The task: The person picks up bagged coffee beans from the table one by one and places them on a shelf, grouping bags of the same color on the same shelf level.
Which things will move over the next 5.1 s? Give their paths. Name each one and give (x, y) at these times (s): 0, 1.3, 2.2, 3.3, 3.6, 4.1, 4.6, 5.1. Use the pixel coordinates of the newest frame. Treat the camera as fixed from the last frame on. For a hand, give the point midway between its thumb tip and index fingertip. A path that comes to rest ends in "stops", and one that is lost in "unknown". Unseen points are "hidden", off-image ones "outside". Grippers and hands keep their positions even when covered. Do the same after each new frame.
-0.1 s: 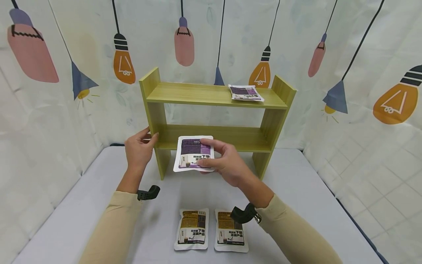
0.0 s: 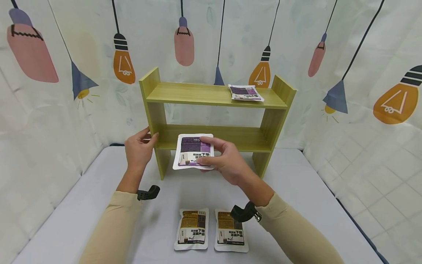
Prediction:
purple and white coffee bag: (194, 152) (192, 131) (192, 113) (193, 104) (193, 104) (194, 100) (194, 98) (194, 96)
right hand: (192, 150) (190, 129) (191, 111) (191, 104) (190, 105) (190, 102) stops

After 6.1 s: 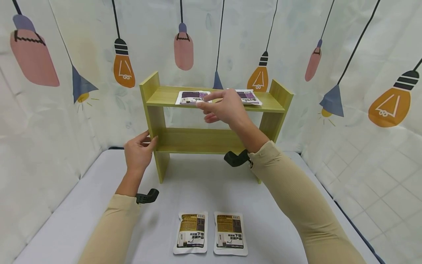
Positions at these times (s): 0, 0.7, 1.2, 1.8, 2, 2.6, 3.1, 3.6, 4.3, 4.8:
right hand: (192, 102) (190, 101) (189, 102) (189, 102) (189, 101) (193, 113) (202, 140) (208, 161) (221, 185) (225, 200)

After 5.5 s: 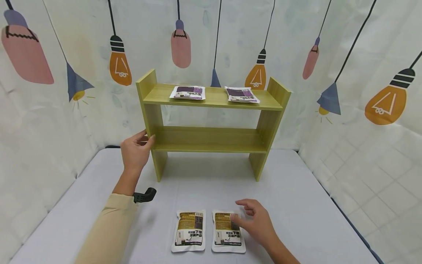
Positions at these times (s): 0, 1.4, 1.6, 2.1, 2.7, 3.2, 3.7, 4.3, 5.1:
brown and white coffee bag: (228, 231) (228, 231) (228, 231) (228, 232) (228, 232) (228, 231) (228, 229) (227, 227) (227, 219)
right hand: (227, 213) (223, 228) (223, 229) (222, 229) (221, 229) (220, 230) (219, 230) (219, 228) (220, 218)

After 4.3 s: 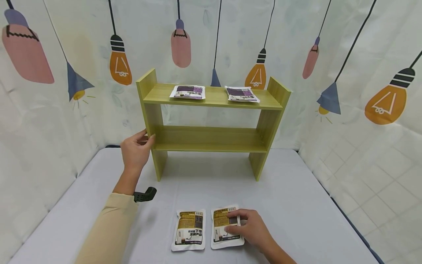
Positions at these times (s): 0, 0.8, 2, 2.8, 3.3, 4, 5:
brown and white coffee bag: (227, 227) (227, 218) (227, 201) (228, 190) (230, 183) (233, 175) (235, 161)
right hand: (219, 227) (220, 218) (222, 201) (224, 189) (226, 182) (229, 173) (231, 160)

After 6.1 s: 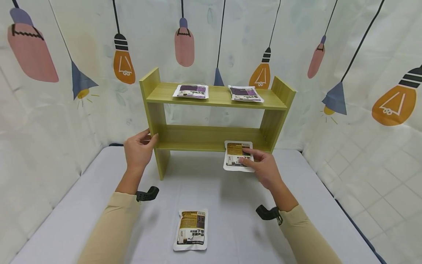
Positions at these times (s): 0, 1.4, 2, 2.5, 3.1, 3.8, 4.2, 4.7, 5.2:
brown and white coffee bag: (239, 156) (240, 153) (240, 149) (240, 147) (240, 144) (239, 142) stops
right hand: (235, 156) (236, 158) (235, 154) (236, 153) (236, 150) (237, 148) stops

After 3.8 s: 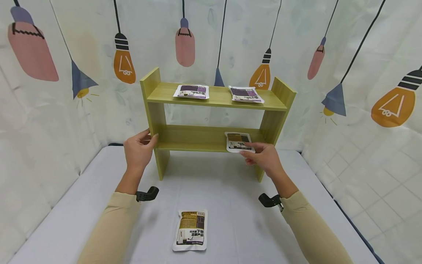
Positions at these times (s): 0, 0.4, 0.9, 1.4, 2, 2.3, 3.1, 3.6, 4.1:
right hand: (237, 149) (236, 148) (236, 147) (236, 146) (236, 146) (236, 147) (227, 165) (217, 184) (208, 203)

